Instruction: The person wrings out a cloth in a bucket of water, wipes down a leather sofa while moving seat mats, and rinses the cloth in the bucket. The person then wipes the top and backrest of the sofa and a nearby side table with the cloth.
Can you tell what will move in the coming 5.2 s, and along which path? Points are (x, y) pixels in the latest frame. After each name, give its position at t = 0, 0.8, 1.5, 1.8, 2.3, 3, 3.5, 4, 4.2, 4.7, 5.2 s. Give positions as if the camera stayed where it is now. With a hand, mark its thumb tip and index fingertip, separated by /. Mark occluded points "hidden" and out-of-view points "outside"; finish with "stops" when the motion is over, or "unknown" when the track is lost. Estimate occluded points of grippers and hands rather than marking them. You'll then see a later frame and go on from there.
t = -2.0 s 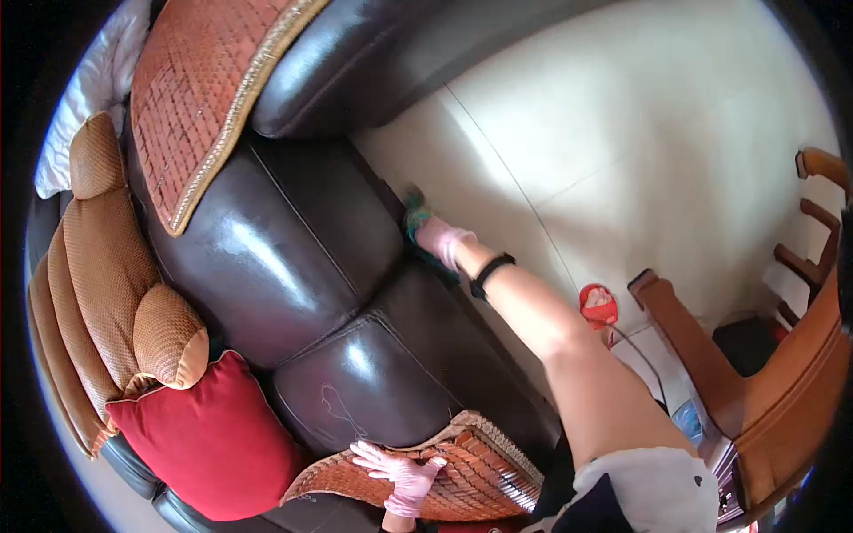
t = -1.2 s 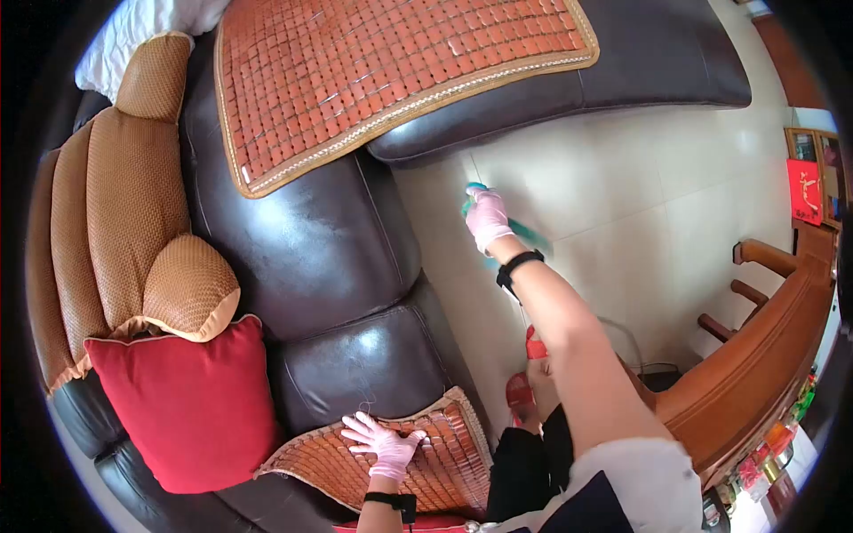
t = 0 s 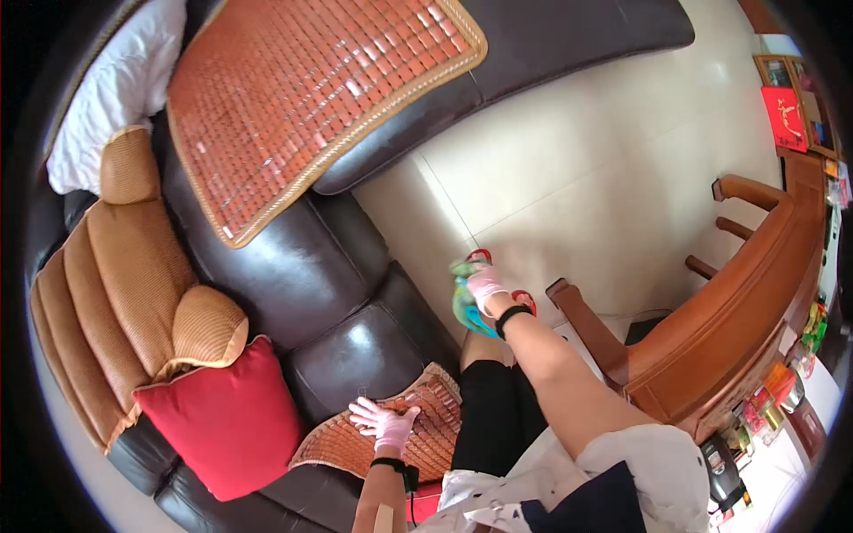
teal and green cleaning cloth: (467, 296) (541, 280) (702, 470) (624, 504) (646, 477) (709, 135) outside outside (266, 107) outside outside
small square bamboo seat mat: (307, 93) (307, 93) (307, 93) (307, 93) (300, 53) outside hidden hidden outside outside outside
medium bamboo seat mat: (393, 429) (379, 456) hidden hidden hidden hidden (243, 422) stops
left hand: (415, 410)/(355, 397) (391, 432)/(383, 419) (335, 237)/(333, 230) (503, 120)/(497, 148) (343, 135)/(364, 136) unknown
right hand: (461, 268)/(455, 266) (542, 277)/(543, 265) (697, 490)/(702, 460) (633, 514)/(639, 491) (641, 498)/(643, 474) (730, 147)/(684, 79) outside outside (235, 131)/(228, 125) outside (531, 3)/outside

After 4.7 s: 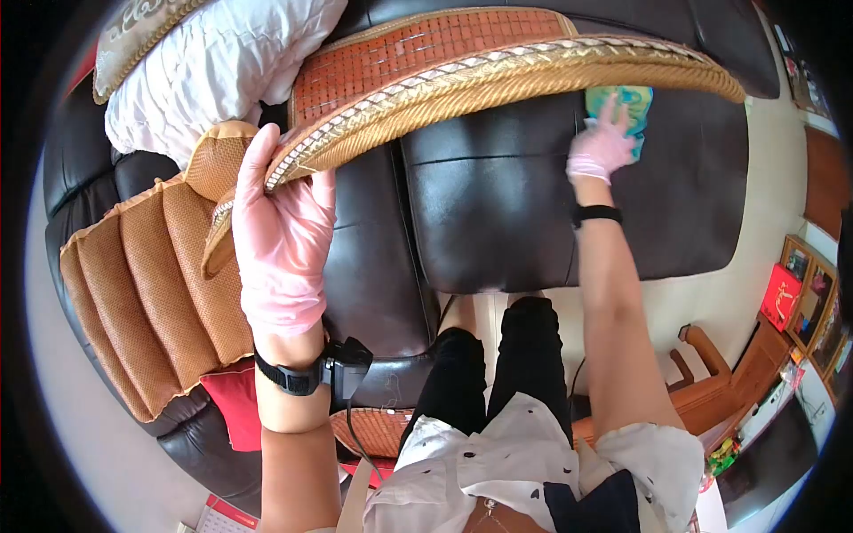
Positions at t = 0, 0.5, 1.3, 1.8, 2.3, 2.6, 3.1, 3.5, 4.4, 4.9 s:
teal and green cleaning cloth: (620, 115) (646, 214) (626, 356) (511, 464) (408, 466) (392, 460) (474, 531) (478, 529) outside outside
small square bamboo seat mat: (446, 87) (484, 143) (435, 323) stops
long bamboo seat mat with tan backing: (435, 492) (435, 492) (435, 492) (435, 492) (435, 492) (435, 492) (435, 492) (435, 492) (435, 492) (431, 468)
left hand: (261, 136)/(280, 125) (301, 185)/(323, 167) (449, 307)/(444, 310) (583, 347)/(576, 346) (574, 435)/(570, 428) (543, 475)/(544, 468) outside/(495, 524) outside/(516, 527) outside outside
right hand: (604, 125)/(622, 104) (632, 247)/(657, 221) (645, 345)/(653, 337) (500, 468)/(500, 463) (410, 474)/(402, 463) (398, 469)/(389, 458) (466, 531)/(470, 530) (475, 531)/(476, 527) (450, 505)/(449, 502) (447, 476)/(448, 468)

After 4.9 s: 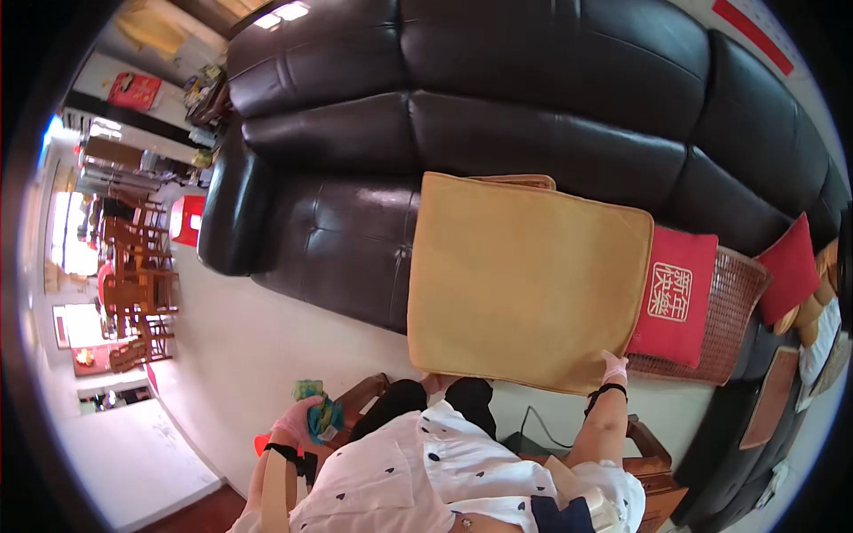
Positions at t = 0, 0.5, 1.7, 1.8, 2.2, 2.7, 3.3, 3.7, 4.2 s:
teal and green cleaning cloth: (319, 410) (316, 372) (246, 317) (238, 307) (212, 306) (238, 282) (249, 263) (263, 239) (285, 296)
long bamboo seat mat with tan backing: (526, 280) (520, 286) (306, 243) (314, 241) (324, 239) (368, 245) stops
left hand: (317, 391)/(326, 394) (304, 365)/(314, 365) (230, 322)/(235, 322) (221, 313)/(227, 312) (198, 311)/(202, 309) (218, 284)/(223, 281) (238, 280)/(244, 277) (235, 263)/(241, 263) (236, 326)/(246, 326)
right hand: (605, 350)/(623, 356) (600, 341)/(601, 349) (185, 216)/(199, 216) (199, 219)/(211, 216) (222, 252)/(231, 231) (325, 329)/(331, 335) (356, 314)/(370, 315) (300, 356)/(304, 357) (248, 401)/(252, 398)

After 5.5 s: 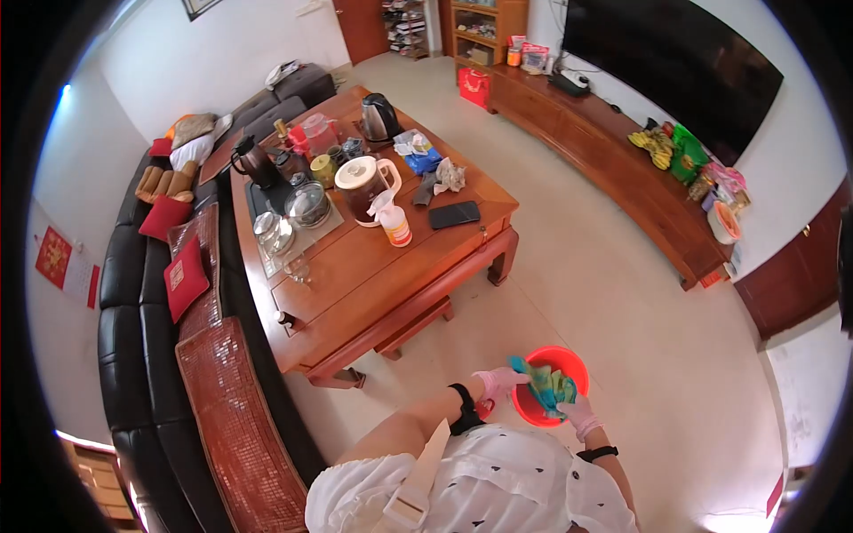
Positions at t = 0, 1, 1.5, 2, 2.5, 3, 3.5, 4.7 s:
crumpled dirty white wipe: (449, 176) (449, 176) (449, 176) (443, 184) (542, 241) (595, 235) (664, 291) (760, 370)
left hand: (521, 386)/(524, 380) (491, 490)/(487, 492) (523, 403)/(520, 409) (551, 373)/(548, 380) (586, 300)/(563, 306) (598, 245)/(586, 232) (655, 309)/(646, 317) (758, 384)/(755, 393)
right hand: (556, 402)/(554, 391) (584, 406)/(579, 396) (481, 201)/(487, 192) (443, 177)/(445, 172) (550, 230)/(541, 233) (621, 237)/(612, 236) (625, 211)/(624, 228) (658, 370)/(654, 375)

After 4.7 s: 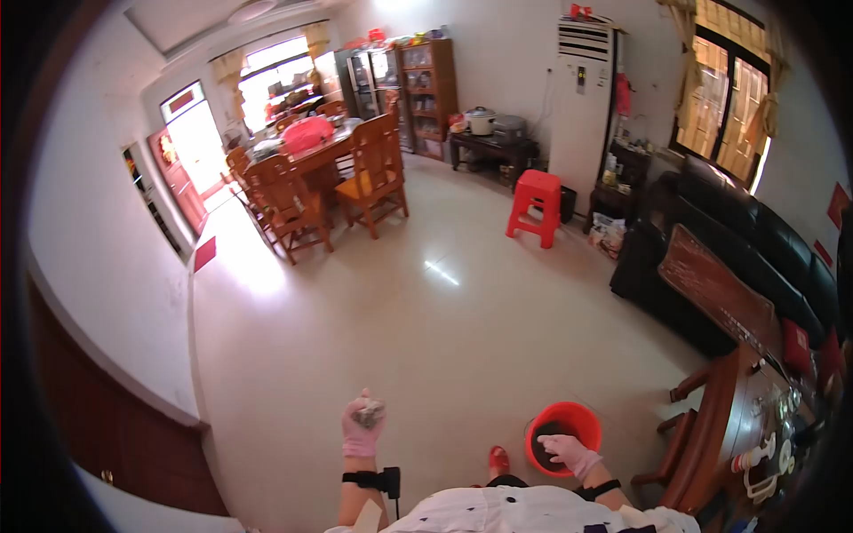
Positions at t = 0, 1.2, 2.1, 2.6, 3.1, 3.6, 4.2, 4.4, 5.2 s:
crumpled dirty white wipe: (368, 413) (474, 300) hidden hidden hidden (709, 532) stops
left hand: (361, 395)/(368, 386) (457, 283)/(479, 285) (483, 315)/(492, 336) (523, 336)/(527, 347) (593, 398)/(586, 411) (630, 405)/(621, 411) (613, 492)/(600, 491) (596, 524)/(587, 519) outside/(614, 531)
right hand: (547, 440)/(540, 438) (525, 331)/(521, 322) (554, 383)/(549, 384) outside outside (728, 514)/(739, 511) (733, 530)/outside unknown

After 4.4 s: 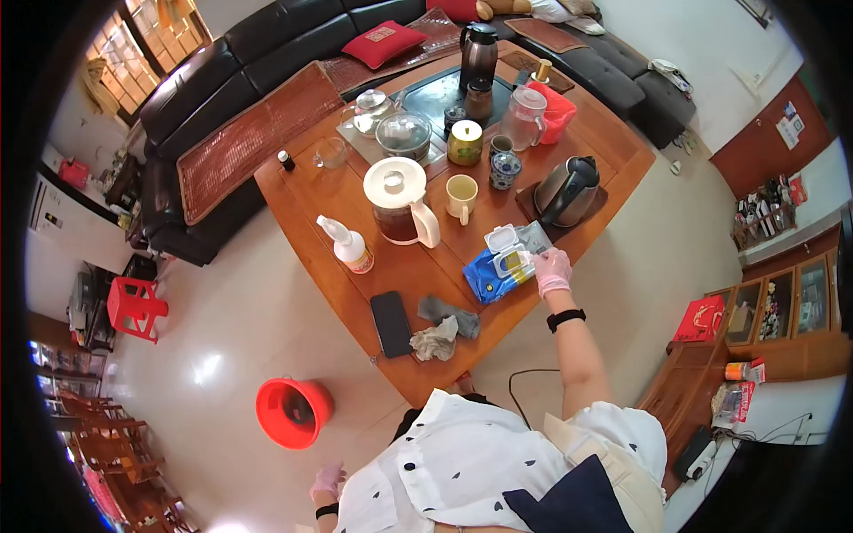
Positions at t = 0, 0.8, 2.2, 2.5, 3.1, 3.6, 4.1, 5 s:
blue wet wipes pack: (507, 263) (490, 270) (483, 274) (487, 274) (487, 274) (487, 274) hidden hidden
left hand: (340, 462)/(337, 460) (349, 456)/(349, 456) (366, 492)/(366, 494) (291, 493)/(306, 476) (212, 481)/(223, 467) (243, 446)/(251, 448) (332, 475)/(337, 477) (298, 447)/(305, 448)
right hand: (530, 252)/(539, 256) (518, 263)/(515, 267) (471, 269)/(478, 269) (362, 362)/(380, 361) (253, 425)/(250, 409) (293, 409)/(295, 408) (304, 407)/(306, 406) (280, 408)/(284, 401)

